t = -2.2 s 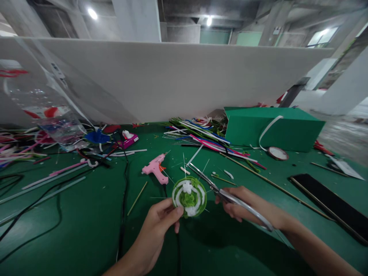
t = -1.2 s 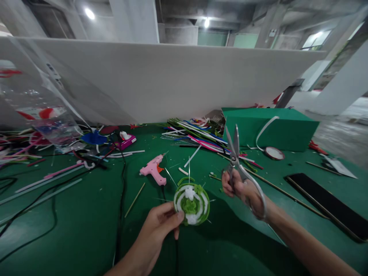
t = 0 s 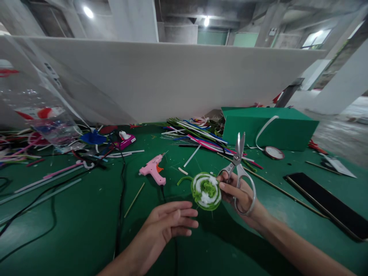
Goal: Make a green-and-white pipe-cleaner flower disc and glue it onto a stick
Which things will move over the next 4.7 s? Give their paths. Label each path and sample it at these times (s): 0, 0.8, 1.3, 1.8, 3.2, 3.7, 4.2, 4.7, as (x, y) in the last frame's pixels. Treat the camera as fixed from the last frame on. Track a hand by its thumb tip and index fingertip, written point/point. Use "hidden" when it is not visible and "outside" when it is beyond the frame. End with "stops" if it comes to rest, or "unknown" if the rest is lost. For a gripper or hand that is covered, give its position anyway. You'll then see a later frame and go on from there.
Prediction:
green-and-white pipe-cleaner flower disc: (206, 192) (201, 197) (200, 201) (200, 202) (200, 203) (223, 171) (220, 174) (217, 176)
silver scissors: (238, 169) (237, 173) (237, 174) (237, 175) (237, 175) (259, 164) (253, 166) (250, 168)
left hand: (182, 210)/(191, 205) (190, 216)/(197, 220) (190, 217)/(198, 226) (191, 218)/(198, 226) (194, 230)/(191, 232) (194, 225)/(196, 234) (194, 224)/(196, 226) (196, 240)/(198, 221)
right hand: (220, 184)/(225, 180) (216, 189)/(223, 185) (215, 192)/(222, 187) (216, 193)/(221, 187) (216, 194)/(222, 186) (237, 171)/(241, 167) (233, 173)/(237, 169) (230, 176)/(233, 172)

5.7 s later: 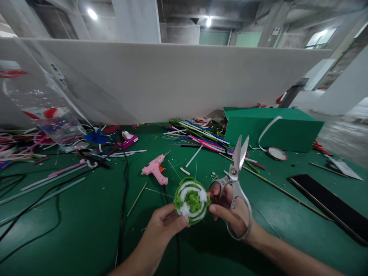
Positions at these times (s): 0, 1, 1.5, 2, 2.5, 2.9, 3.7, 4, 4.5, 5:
green-and-white pipe-cleaner flower disc: (191, 201) (194, 201) (195, 201) (192, 203) (192, 203) (191, 204) (169, 186) (178, 192) (180, 193) (180, 194)
silver scissors: (234, 182) (228, 180) (227, 180) (228, 182) (227, 183) (228, 183) (223, 190) (217, 198) stops
left hand: (185, 216)/(181, 205) (193, 219)/(196, 204) (196, 227)/(200, 207) (191, 223)/(192, 208) (190, 222)/(188, 210) (182, 210)/(182, 202) (162, 199)/(160, 199) (172, 205)/(165, 204) (174, 207)/(166, 206) (174, 208)/(166, 207)
right hand: (211, 204)/(217, 194) (212, 206)/(214, 193) (212, 204)/(214, 191) (211, 208)/(215, 195) (212, 209)/(215, 197) (210, 210)/(216, 198) (236, 203)/(213, 197) (228, 217)/(207, 205) (226, 215)/(205, 206) (225, 214)/(206, 211)

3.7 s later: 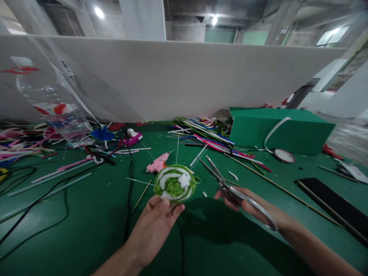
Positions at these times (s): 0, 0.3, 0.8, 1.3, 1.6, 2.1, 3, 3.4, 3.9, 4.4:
green-and-white pipe-cleaner flower disc: (175, 184) (184, 190) (186, 191) (186, 192) (186, 192) (187, 193) (189, 195) (206, 216) (206, 219) (200, 211)
silver scissors: (230, 189) (223, 198) (223, 197) (223, 197) (223, 197) (223, 199) (233, 180) (239, 177) (242, 175) (247, 172)
left hand: (169, 196)/(166, 197) (178, 202)/(171, 202) (180, 205)/(172, 204) (181, 206)/(172, 205) (181, 205)/(173, 204) (183, 204)/(176, 203) (184, 204)/(182, 200) (199, 224)/(197, 217) (195, 219)/(194, 214) (187, 209)/(189, 206)
right hand: (243, 203)/(219, 196) (236, 217)/(212, 204) (234, 214)/(211, 205) (233, 214)/(212, 210) (226, 212)/(213, 210) (218, 212)/(217, 218) (224, 191)/(228, 200) (229, 201)/(223, 192) (227, 190)/(229, 187) (231, 182)/(232, 179)

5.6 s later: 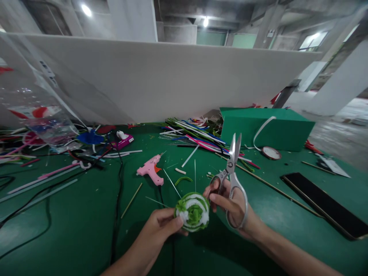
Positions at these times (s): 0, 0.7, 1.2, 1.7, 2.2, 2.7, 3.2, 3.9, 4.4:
green-and-white pipe-cleaner flower disc: (193, 212) (192, 209) (197, 203) (197, 203) (194, 205) (194, 205) (192, 205) (190, 204) (191, 202)
silver scissors: (231, 176) (233, 175) (230, 176) (229, 176) (228, 177) (229, 178) (231, 183) (227, 184) (228, 184)
left hand: (185, 214)/(188, 214) (184, 211)/(191, 209) (185, 211)/(195, 210) (187, 214)/(197, 212) (190, 222)/(195, 221) (189, 218)/(190, 221) (188, 216)/(194, 212) (183, 213)/(186, 211) (186, 215)/(188, 212)
right hand: (211, 194)/(217, 188) (214, 190)/(218, 189) (210, 195)/(217, 190) (210, 193)/(217, 189) (209, 196)/(214, 191) (208, 196)/(213, 190) (208, 203)/(217, 198) (205, 205)/(213, 199) (205, 203)/(213, 198)

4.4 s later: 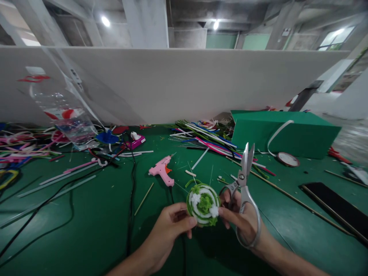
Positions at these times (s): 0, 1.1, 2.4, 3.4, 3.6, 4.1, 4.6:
green-and-white pipe-cleaner flower disc: (204, 205) (205, 212) (207, 214) (206, 216) stops
left hand: (200, 217)/(201, 214) (198, 218)/(196, 223) (195, 218)/(200, 221) (194, 212)/(194, 223) (194, 211)/(195, 221) (192, 208)/(196, 219) (191, 214)/(191, 214)

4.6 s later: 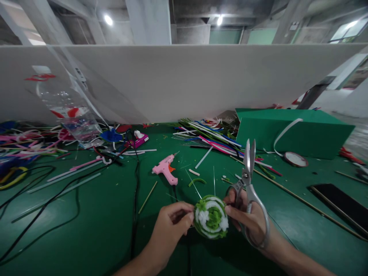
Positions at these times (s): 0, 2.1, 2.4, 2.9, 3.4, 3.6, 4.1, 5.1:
green-and-white pipe-cleaner flower disc: (210, 217) (196, 199) (195, 201) (203, 209) (204, 207) (199, 201) (198, 199) (213, 198)
silver scissors: (247, 187) hidden (257, 178) (230, 189) (230, 188) (235, 187) (246, 178) (259, 168)
left hand: (195, 213)/(195, 214) (184, 197)/(188, 195) (183, 197)/(188, 195) (193, 205)/(194, 205) (204, 222)/(205, 216) (199, 214)/(204, 209) (191, 206)/(196, 201) (188, 201)/(193, 204)

